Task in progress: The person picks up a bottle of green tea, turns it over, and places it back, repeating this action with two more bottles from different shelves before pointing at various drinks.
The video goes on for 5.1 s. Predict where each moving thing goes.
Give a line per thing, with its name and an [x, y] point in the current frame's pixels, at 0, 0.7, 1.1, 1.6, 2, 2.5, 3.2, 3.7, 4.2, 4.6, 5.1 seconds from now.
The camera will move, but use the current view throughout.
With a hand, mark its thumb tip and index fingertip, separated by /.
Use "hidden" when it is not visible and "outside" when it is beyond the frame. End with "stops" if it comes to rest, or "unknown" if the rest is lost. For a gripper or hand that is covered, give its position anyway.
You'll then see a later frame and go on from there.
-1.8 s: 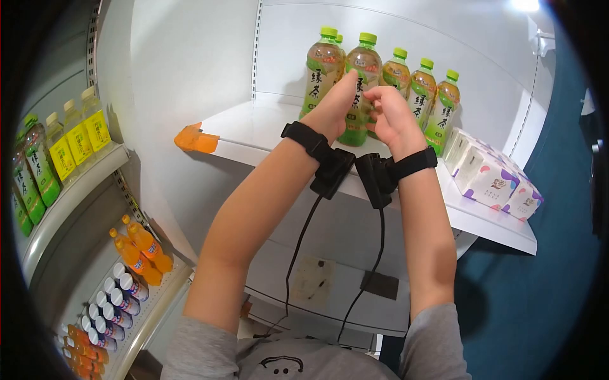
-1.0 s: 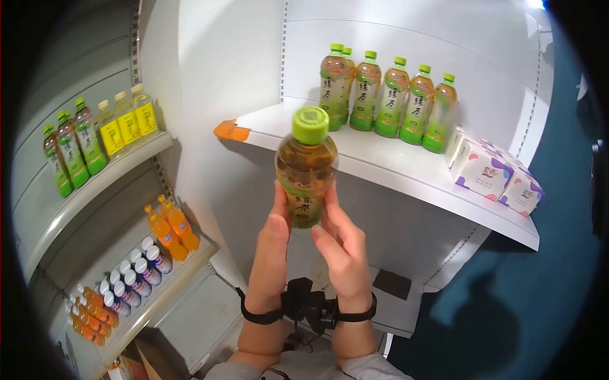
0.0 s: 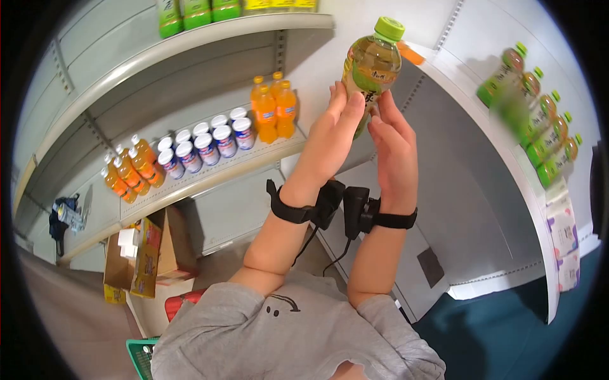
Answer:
green tea bottle with green cap: [369, 76] [186, 5] outside outside outside stops
left hand: [353, 96]/[347, 84] [143, 40]/[146, 34] outside outside outside [148, 7]/[158, 8] [155, 6]/[158, 16] [155, 2]/[166, 4] [156, 2]/[167, 8] [146, 9]/[153, 6] [128, 75]/[142, 67]
right hand: [378, 120]/[382, 92] [165, 40]/[181, 14] outside [166, 2]/outside [166, 6]/outside [166, 11]/[175, 5] stops

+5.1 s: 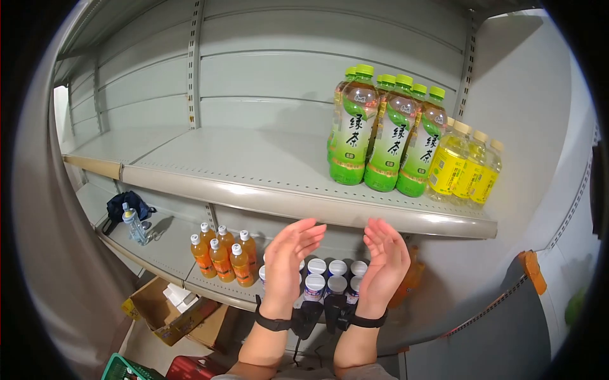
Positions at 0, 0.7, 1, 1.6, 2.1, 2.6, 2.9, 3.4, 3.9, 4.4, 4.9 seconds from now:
green tea bottle with green cap: hidden hidden hidden hidden hidden hidden hidden hidden [546, 335] [493, 302] [397, 220]
left hand: [295, 233]/[311, 222] [378, 275]/[386, 278] [453, 313]/[458, 315] unknown
right hand: [392, 236]/[380, 222] [453, 310]/[451, 296] [505, 348]/[505, 335] unknown

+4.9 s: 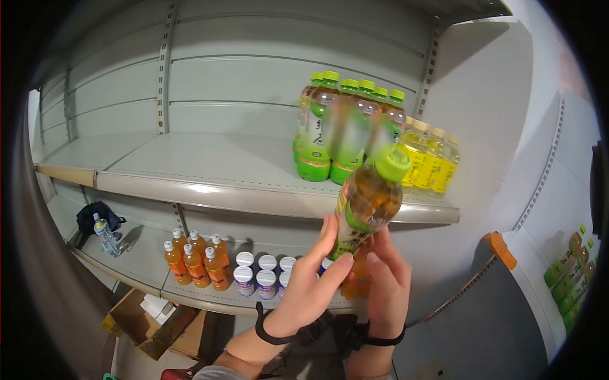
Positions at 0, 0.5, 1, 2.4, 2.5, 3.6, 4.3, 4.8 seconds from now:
green tea bottle with green cap: [365, 207] [312, 109] [293, 127] [282, 119] [283, 118] [283, 111] stops
left hand: [345, 258]/[332, 222] [310, 114]/[304, 108] [295, 125]/[296, 130] [291, 106]/[293, 124] [291, 104]/[293, 123] [287, 102]/[294, 113] stops
right hand: [369, 257]/[380, 218] [325, 133]/[315, 124] [302, 141]/[297, 141] [285, 132]/[272, 131] [283, 131]/[271, 130] [274, 115]/[271, 116] [279, 118]/[272, 115] [281, 119]/[274, 117]

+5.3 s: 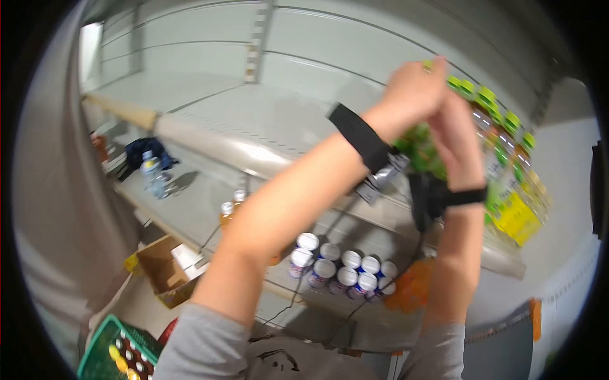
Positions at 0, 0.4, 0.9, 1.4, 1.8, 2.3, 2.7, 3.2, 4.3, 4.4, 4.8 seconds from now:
left hand: [439, 62]/[433, 87] [270, 206]/[287, 178] [282, 231]/[284, 207] [384, 272]/[392, 253] [449, 330]/[459, 314] outside unknown
right hand: [433, 86]/[419, 83] [360, 222]/[365, 180] [302, 231]/[300, 204] [391, 279]/[397, 259] [453, 338]/[469, 323] outside unknown

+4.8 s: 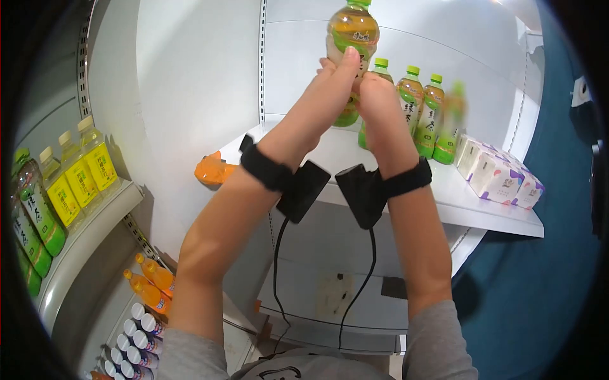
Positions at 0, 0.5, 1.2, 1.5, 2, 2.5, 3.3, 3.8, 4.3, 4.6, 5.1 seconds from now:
green tea bottle with green cap: [350, 57] [416, 235] [250, 315] [136, 338] hidden hidden hidden hidden hidden hidden hidden
left hand: [353, 54]/[341, 69] [430, 379]/[342, 267] outside/[212, 332] outside/[122, 355] unknown
right hand: [357, 85]/[347, 86] [399, 293]/[392, 244] [286, 355]/[274, 316] [185, 375]/[165, 336] unknown

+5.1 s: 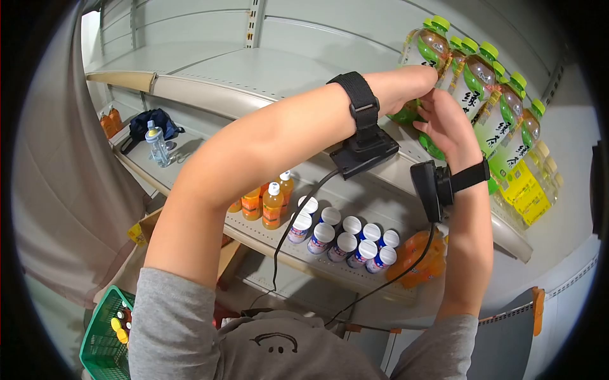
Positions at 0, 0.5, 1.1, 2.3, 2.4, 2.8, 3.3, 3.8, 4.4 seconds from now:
left hand: [436, 80]/[438, 92] [389, 110]/[413, 122] [323, 233]/[326, 238] outside unknown
right hand: [423, 89]/[412, 89] [495, 159]/[500, 128] [345, 224]/[346, 205] outside unknown

